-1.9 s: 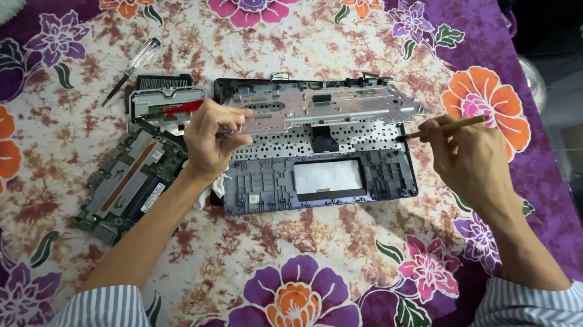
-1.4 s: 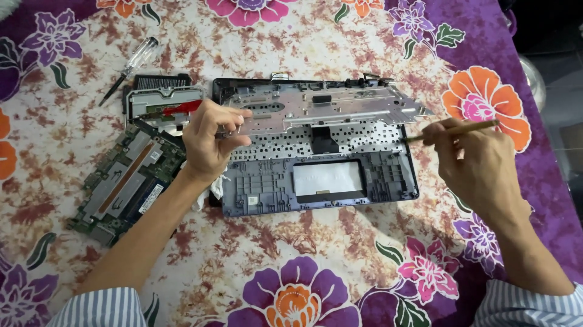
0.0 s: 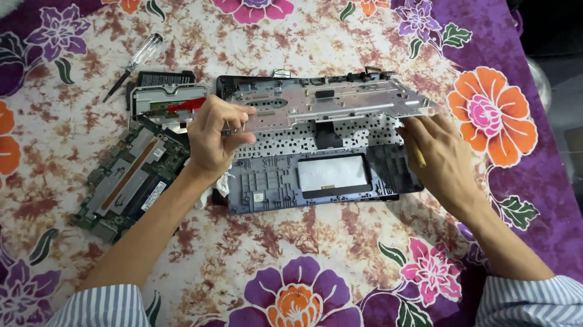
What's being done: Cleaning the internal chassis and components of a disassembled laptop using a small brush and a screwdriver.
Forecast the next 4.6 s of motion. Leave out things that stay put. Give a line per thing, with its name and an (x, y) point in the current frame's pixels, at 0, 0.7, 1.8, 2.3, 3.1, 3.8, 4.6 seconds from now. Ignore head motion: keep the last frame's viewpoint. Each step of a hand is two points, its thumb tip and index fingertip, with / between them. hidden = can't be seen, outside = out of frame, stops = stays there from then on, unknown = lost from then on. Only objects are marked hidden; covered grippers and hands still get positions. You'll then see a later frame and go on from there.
small wooden-handled brush: (414, 147) (429, 129) (436, 147) (429, 146) (445, 132) (444, 129) (450, 126)
right hand: (404, 133)/(403, 126) (420, 130)/(417, 128) (418, 144)/(405, 149) (413, 145)/(398, 150) (425, 132)/(414, 139) (427, 133)/(429, 151) (437, 123)/(432, 135)

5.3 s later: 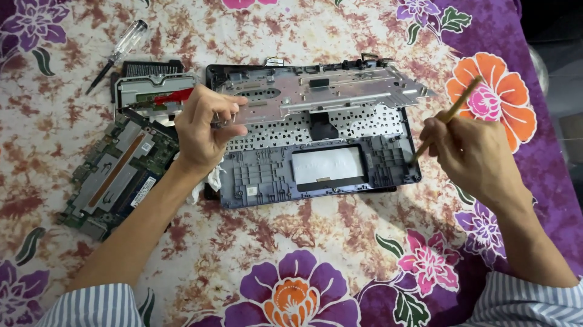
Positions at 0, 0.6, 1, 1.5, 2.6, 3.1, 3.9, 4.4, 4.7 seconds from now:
small wooden-handled brush: (445, 119) (440, 128) (448, 132) (379, 147) (380, 135) (385, 142) (383, 154) (375, 162) (319, 156)
right hand: (432, 125)/(433, 146) (422, 138)/(428, 151) (427, 131)/(422, 141) (364, 140)/(355, 134) (378, 134)/(382, 133) (385, 130)/(389, 126) (367, 147)/(363, 143) (363, 148)/(352, 146) (301, 150)/(301, 147)

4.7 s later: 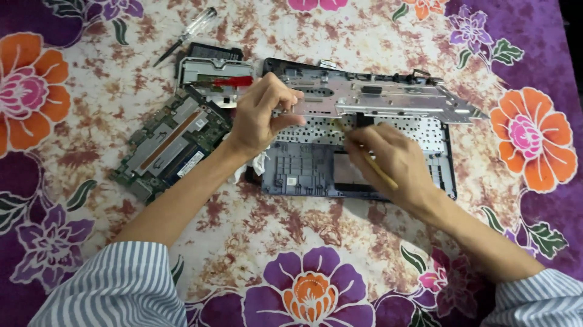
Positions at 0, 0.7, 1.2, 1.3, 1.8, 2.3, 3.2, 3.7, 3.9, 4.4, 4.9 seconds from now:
small wooden-handled brush: (366, 155) (335, 151) (327, 150) (325, 143) (334, 157) (341, 152) (404, 150) (411, 153) (401, 160) (350, 156) (341, 137)
right hand: (350, 147)/(350, 145) (312, 136)/(311, 134) (304, 139)/(300, 133) (315, 131)/(317, 126) (323, 128)/(329, 129) (321, 150)/(316, 151) (379, 130)/(376, 144) (393, 133)/(405, 159) (380, 146)/(382, 148) (323, 158)/(321, 153) (308, 149)/(305, 143)

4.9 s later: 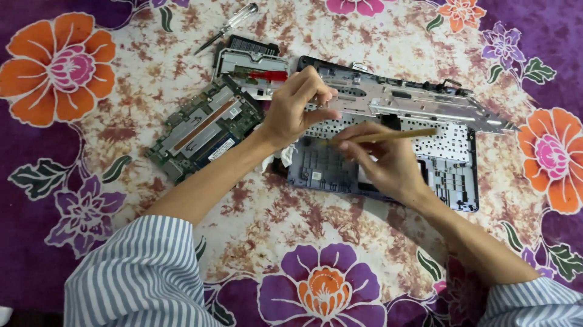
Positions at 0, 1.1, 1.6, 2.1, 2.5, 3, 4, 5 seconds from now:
small wooden-handled brush: (376, 137) (354, 153) (353, 141) (353, 142) (350, 148) (350, 152) (348, 167) (344, 172)
right hand: (342, 146)/(339, 140) (322, 152)/(316, 149) (325, 154)/(316, 152) (328, 151)/(317, 149) (323, 158)/(311, 158) (324, 161)/(312, 160) (317, 178)/(308, 176) (316, 183)/(313, 179)

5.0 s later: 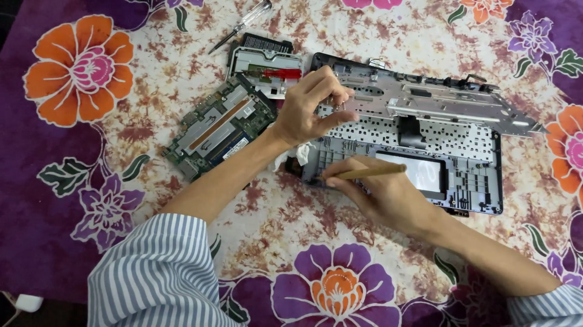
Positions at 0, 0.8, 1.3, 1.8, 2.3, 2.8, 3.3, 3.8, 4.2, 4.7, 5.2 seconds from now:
small wooden-handled brush: (359, 174) (364, 169) (369, 163) (369, 167) (364, 165) (366, 162) (369, 150) (382, 148) (383, 140) (380, 137) (381, 134)
right hand: (330, 184)/(327, 180) (335, 180)/(330, 177) (345, 178)/(338, 176) (346, 162)/(338, 165) (344, 157)/(336, 163) (342, 162)/(338, 166) (353, 148)/(347, 155) (353, 154)/(345, 152) (355, 151)/(348, 148) (354, 139)/(348, 133) (357, 147)/(353, 150)

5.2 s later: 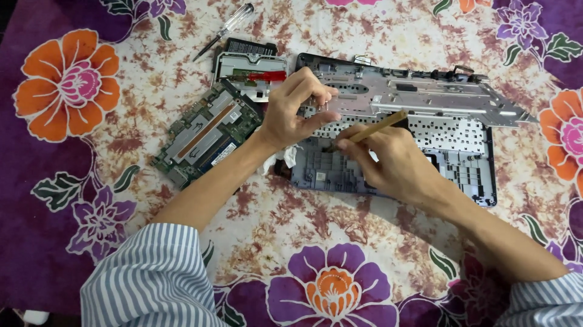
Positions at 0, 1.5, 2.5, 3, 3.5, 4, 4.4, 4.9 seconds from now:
small wooden-handled brush: (366, 132) (382, 141) (388, 148) (386, 147) (391, 154) (378, 190) (369, 214) (420, 140)
right hand: (343, 146)/(340, 149) (363, 151)/(356, 147) (375, 154)/(359, 150) (377, 152)/(365, 152) (379, 164)/(366, 152) (371, 180)/(371, 186) (412, 186)/(361, 184) (375, 164)/(370, 159)

